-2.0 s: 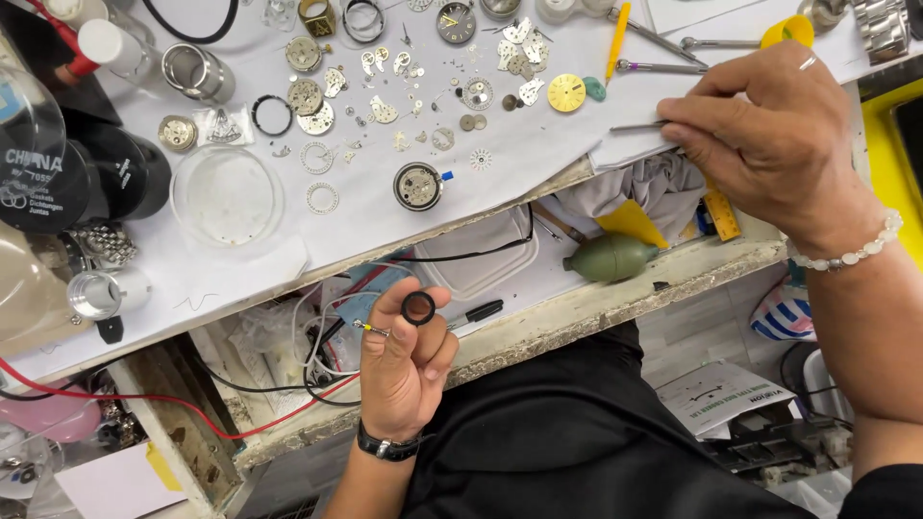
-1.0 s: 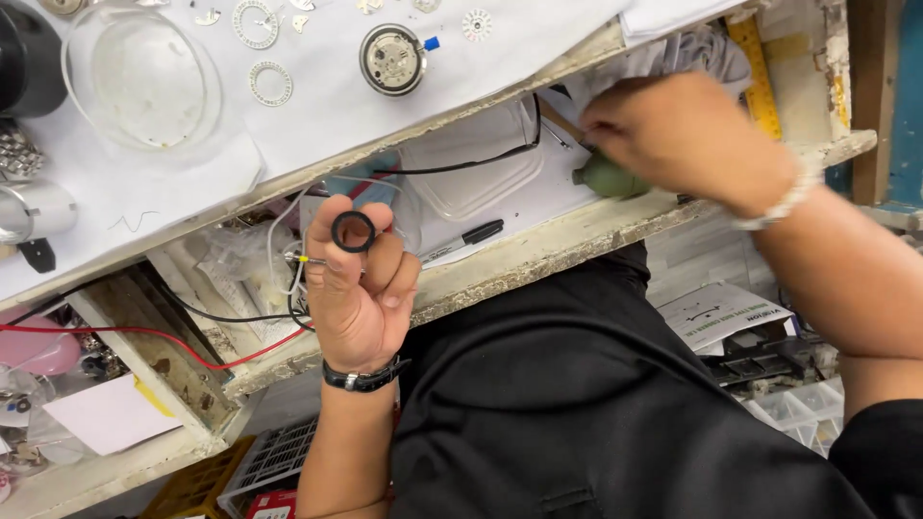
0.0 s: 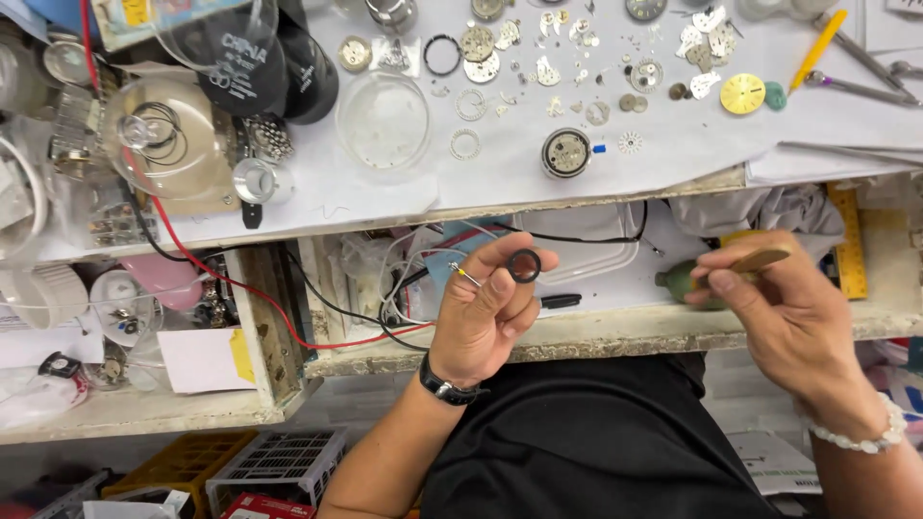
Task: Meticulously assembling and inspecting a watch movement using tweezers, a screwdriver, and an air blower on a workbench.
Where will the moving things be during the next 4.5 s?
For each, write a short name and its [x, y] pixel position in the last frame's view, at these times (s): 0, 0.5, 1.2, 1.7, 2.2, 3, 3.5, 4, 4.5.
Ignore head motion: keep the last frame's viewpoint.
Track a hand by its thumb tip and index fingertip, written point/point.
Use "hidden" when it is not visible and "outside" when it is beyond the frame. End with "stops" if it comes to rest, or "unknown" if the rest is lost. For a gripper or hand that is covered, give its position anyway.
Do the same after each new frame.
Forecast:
black date ring: [524, 265] [525, 265] [548, 259] [548, 260] [555, 258] [580, 255] [577, 252] stops
small screwdriver with yellow band: [466, 277] [464, 279] [478, 273] [478, 274] [481, 275] [508, 275] stops
wooden brush with orange bristles: [743, 265] [656, 280] [730, 280] [711, 255] [691, 275] [832, 373] [780, 338] [759, 334] [768, 332]
left hand: [506, 277]/[526, 240] [508, 278]/[527, 240] [529, 275]/[551, 234] [530, 274]/[554, 230] [537, 274]/[561, 228] [560, 265]/[581, 229] [556, 260]/[578, 225] stops
right hand: [720, 276]/[709, 265] [666, 295]/[651, 271] [757, 297]/[719, 256] [746, 243]/[726, 218] [748, 253]/[725, 244] [704, 303]/[692, 277] [681, 289]/[664, 273] [667, 298]/[654, 279] [665, 294]/[651, 276]

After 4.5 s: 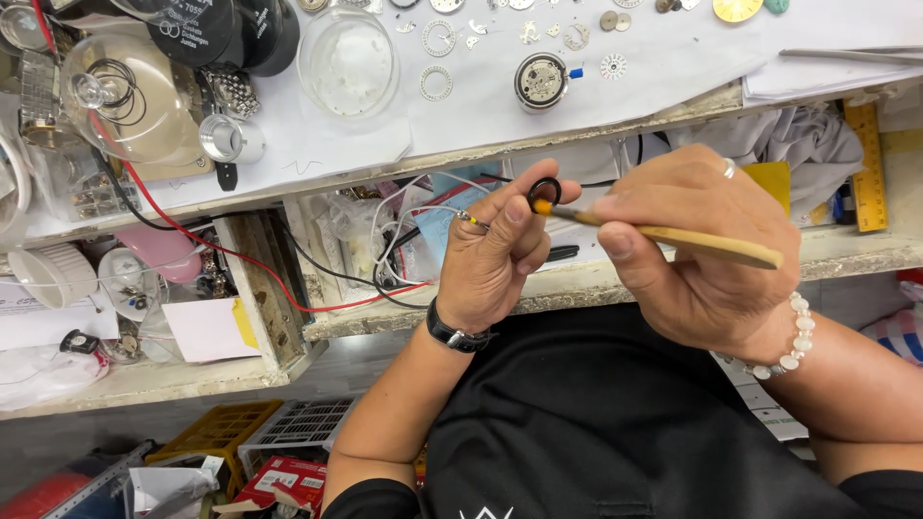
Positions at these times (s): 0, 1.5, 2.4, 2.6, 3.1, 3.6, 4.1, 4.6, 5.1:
small screwdriver with yellow band: [476, 222] [480, 221] [477, 219] [475, 219] [473, 218] [501, 280] [468, 241] stops
wooden brush with orange bristles: [660, 234] [654, 240] [670, 241] [667, 238] [669, 239] [624, 186] [617, 178] [744, 228] [669, 240]
left hand: [521, 202]/[550, 167] [526, 199]/[553, 164] [527, 201]/[555, 165] [523, 202]/[550, 164] [521, 200]/[549, 164] [555, 206]/[522, 165] [552, 237]/[537, 187] [522, 221]/[533, 177] [527, 216]/[546, 175]
right hand: [620, 227]/[608, 211] [613, 232]/[610, 212] [632, 233]/[624, 201] [629, 224]/[622, 211] [625, 235]/[612, 225] [571, 206]/[580, 226] [568, 210]/[578, 222] [713, 223]/[661, 189] [629, 230]/[605, 211]

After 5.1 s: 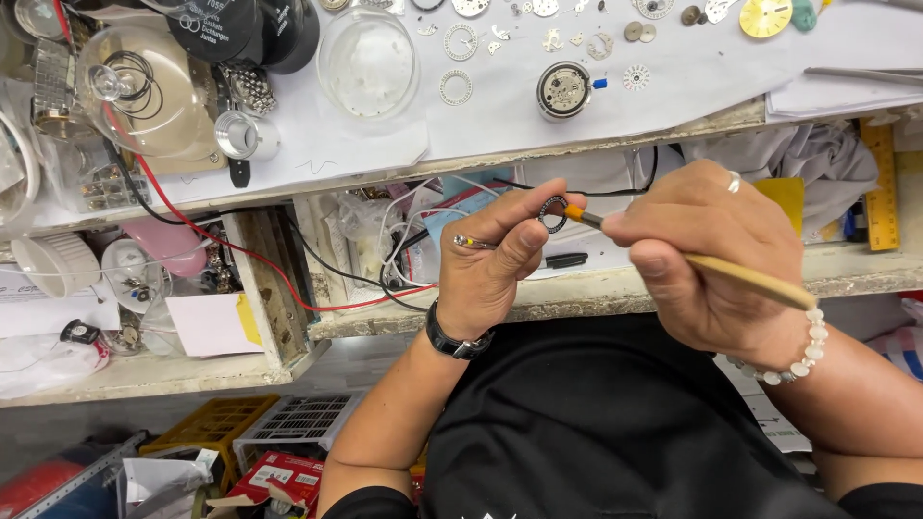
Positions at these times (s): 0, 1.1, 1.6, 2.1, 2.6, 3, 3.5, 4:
black date ring: [552, 213] [558, 213] [559, 213] [558, 213] [559, 212] [560, 208] [563, 211] [528, 199]
small screwdriver with yellow band: [477, 244] [481, 239] [483, 239] [485, 240] [485, 238] [487, 235] [489, 236] [467, 218]
wooden brush with orange bristles: [687, 258] [689, 236] [701, 228] [694, 244] [702, 244] [687, 268] [683, 267] [809, 229]
left hand: [540, 227]/[559, 186] [538, 222]/[563, 184] [539, 225]/[564, 186] [537, 222]/[562, 187] [539, 223]/[556, 186] [541, 217]/[566, 182] [544, 218]/[571, 183] [500, 201]/[532, 151]
right hand: [646, 247]/[621, 226] [656, 231]/[610, 229] [664, 225]/[617, 221] [653, 240]/[615, 216] [668, 238]/[625, 210] [646, 263]/[613, 237] [636, 264]/[614, 227] [813, 239]/[765, 189]

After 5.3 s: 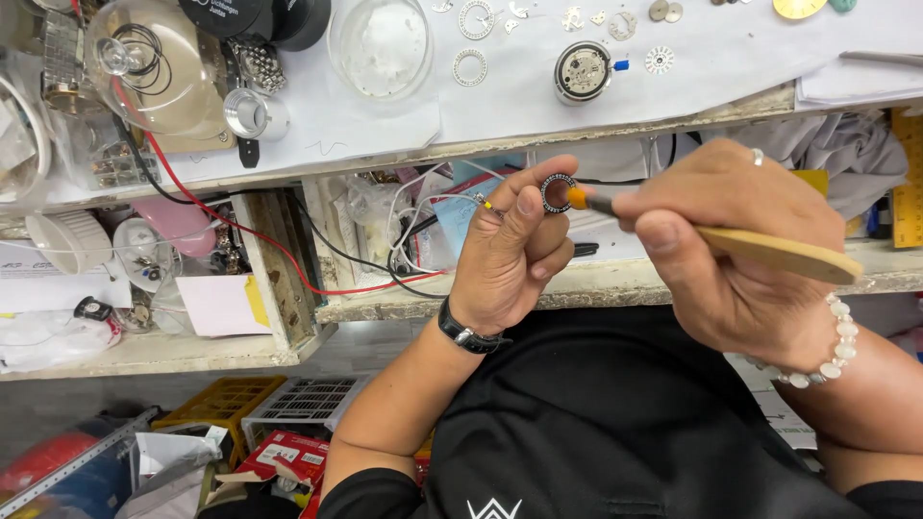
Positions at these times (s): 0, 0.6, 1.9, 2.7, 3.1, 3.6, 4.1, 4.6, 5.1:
black date ring: [558, 192] [559, 191] [561, 198] [536, 188] [529, 133] [575, 61] [583, 59] stops
small screwdriver with yellow band: [490, 208] [495, 208] [491, 218] [453, 225] [460, 195] [506, 135] [521, 134] [486, 129] [448, 8]
steel tweezers: [886, 58] [886, 58] [886, 58] [886, 58] outside outside outside [896, 53] [754, 41]
wooden brush with orange bristles: [707, 235] [682, 226] [707, 235] [706, 174] [702, 182] stops
left hand: [531, 195]/[568, 163] [535, 194]/[572, 166] [540, 207]/[570, 170] [542, 206]/[509, 195] [537, 154]/[495, 96] [574, 85]/outside [589, 79]/outside [542, 104]/[527, 20] [473, 19]/outside
right hand: [654, 219]/[626, 208] [628, 217]/[608, 213] [648, 219]/[631, 208] [687, 193]/[733, 203] outside outside unknown

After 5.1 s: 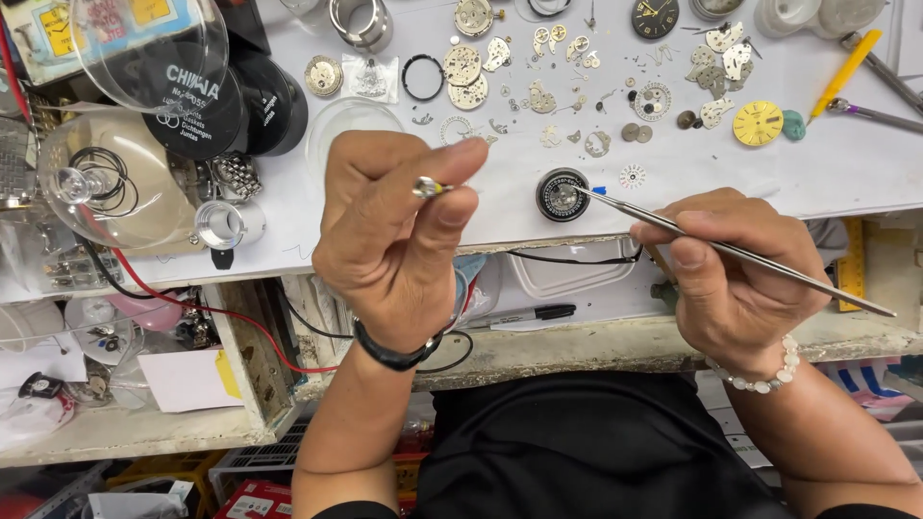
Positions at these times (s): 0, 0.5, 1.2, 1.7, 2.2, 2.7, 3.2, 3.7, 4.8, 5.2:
small screwdriver with yellow band: [440, 189] [491, 187] [501, 185] stops
steel tweezers: [733, 251] [709, 234] [721, 223] [723, 230] [712, 237] [714, 238] [710, 234] [711, 232] [719, 224] [722, 212]
left hand: [465, 200]/[461, 158] [492, 188]/[502, 173] [513, 186]/[514, 170] [516, 185]/[518, 165] stops
right hand: [681, 236]/[682, 219] [676, 238]/[684, 219] [712, 247]/[691, 213] [698, 245]/[680, 218] [670, 249]/[669, 231] [668, 251]/[665, 231] [668, 250]/[662, 232] [671, 252]/[665, 233] [667, 243]/[661, 224] [675, 236]/[670, 215]

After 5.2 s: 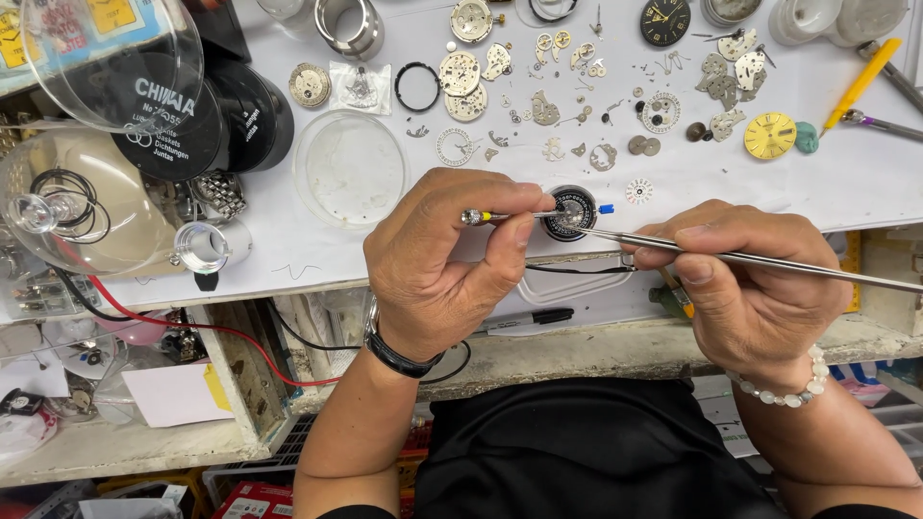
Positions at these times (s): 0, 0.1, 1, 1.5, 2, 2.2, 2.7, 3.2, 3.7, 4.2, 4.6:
small screwdriver with yellow band: [509, 216] [510, 216] [513, 215] [512, 214] [501, 212] [499, 209] [502, 210] [498, 211] [492, 210] [506, 212] [514, 211]
steel tweezers: [753, 259] [754, 258] [770, 249] [764, 253] [769, 255] [710, 298] [681, 281] [706, 303] [676, 328] [669, 331] [667, 329]
small curved silver plate: [603, 157] [603, 157] [603, 157] [603, 157] [603, 157] [603, 157] [603, 157] [635, 175] [590, 210] [572, 215] [571, 215]
left hand: [521, 213]/[528, 195] [521, 213]/[528, 195] [522, 212]/[529, 199] [523, 214]/[529, 196] [518, 214]/[520, 194] [512, 211]/[505, 194] [514, 214]/[511, 193] [513, 214]/[510, 192] [505, 214]/[507, 192] [519, 216]/[524, 196] [526, 217]/[532, 194]
right hand: [686, 260]/[679, 235] [694, 261]/[690, 233] [705, 241]/[695, 221] [696, 244]/[691, 224] [744, 255]/[765, 216] [682, 261]/[687, 258] [668, 244]/[652, 248] [684, 275]/[685, 282] [658, 305]/[652, 311] [642, 310]/[634, 310] [638, 308]/[634, 307]

